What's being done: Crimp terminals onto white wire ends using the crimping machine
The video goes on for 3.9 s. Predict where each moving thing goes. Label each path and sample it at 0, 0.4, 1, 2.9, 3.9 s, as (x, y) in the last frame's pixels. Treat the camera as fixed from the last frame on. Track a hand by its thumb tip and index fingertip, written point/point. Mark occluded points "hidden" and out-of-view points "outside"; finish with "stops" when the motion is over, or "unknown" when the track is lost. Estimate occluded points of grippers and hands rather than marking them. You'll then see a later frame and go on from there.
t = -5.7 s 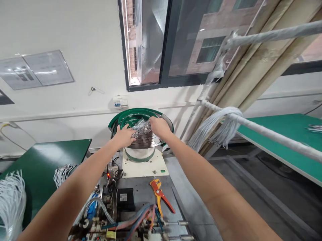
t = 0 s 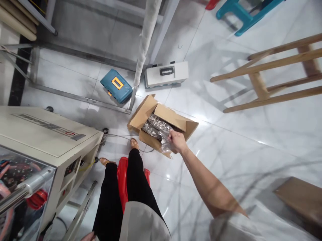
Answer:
clear plastic bag of metal connector shells: (167, 143) (168, 143) (157, 142) hidden hidden
clear plastic bag of metal connector shells: (160, 125) (162, 120) (162, 118) outside outside
right hand: (170, 129)/(168, 137) (174, 122)/(175, 131) (181, 119)/(181, 133) unknown

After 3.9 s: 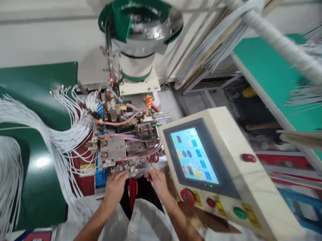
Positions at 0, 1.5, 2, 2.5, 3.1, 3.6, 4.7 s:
red-handled scissors: (152, 158) hidden hidden (152, 191) (142, 193) (151, 190) (148, 188)
left hand: (124, 177)/(129, 175) (140, 168)/(143, 171) (142, 169)/(144, 170) (143, 176)/(145, 176) (141, 185)/(144, 188) (138, 183)/(140, 186) (136, 183)/(138, 187)

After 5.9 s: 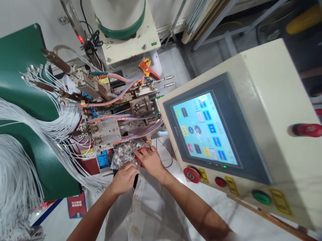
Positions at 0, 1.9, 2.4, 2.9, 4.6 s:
clear plastic bag of metal connector shells: (127, 154) (123, 163) (137, 178) hidden outside
red-handled scissors: (140, 156) (155, 132) (155, 132) (155, 132) hidden
left hand: (136, 171)/(139, 174) (106, 175)/(108, 168) (101, 178)/(113, 169) unknown
right hand: (140, 156)/(135, 150) (129, 171)/(134, 176) unknown

